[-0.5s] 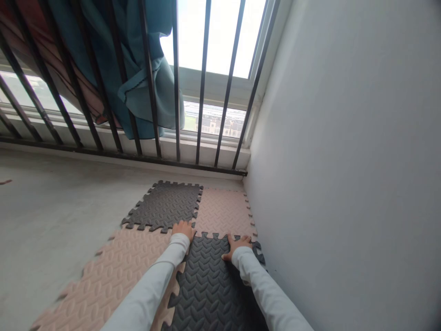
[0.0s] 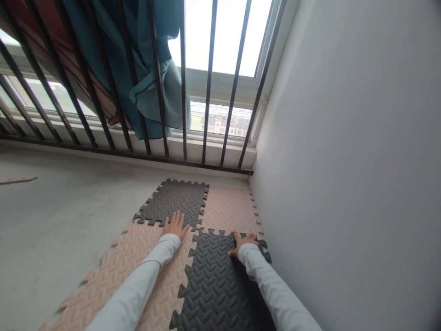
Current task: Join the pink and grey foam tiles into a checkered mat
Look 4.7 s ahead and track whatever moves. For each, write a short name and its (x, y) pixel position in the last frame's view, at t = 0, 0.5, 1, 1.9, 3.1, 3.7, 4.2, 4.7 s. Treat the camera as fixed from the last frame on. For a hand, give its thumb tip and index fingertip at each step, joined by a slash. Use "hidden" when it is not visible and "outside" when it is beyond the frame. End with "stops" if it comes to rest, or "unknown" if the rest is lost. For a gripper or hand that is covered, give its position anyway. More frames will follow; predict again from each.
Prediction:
left hand: (184, 226)/(178, 216) (155, 225)/(151, 217) (161, 257)/(151, 237) (161, 257)/(151, 237) (160, 260)/(151, 238) (161, 257)/(152, 237) (162, 256)/(153, 236) (147, 326)/(155, 289)

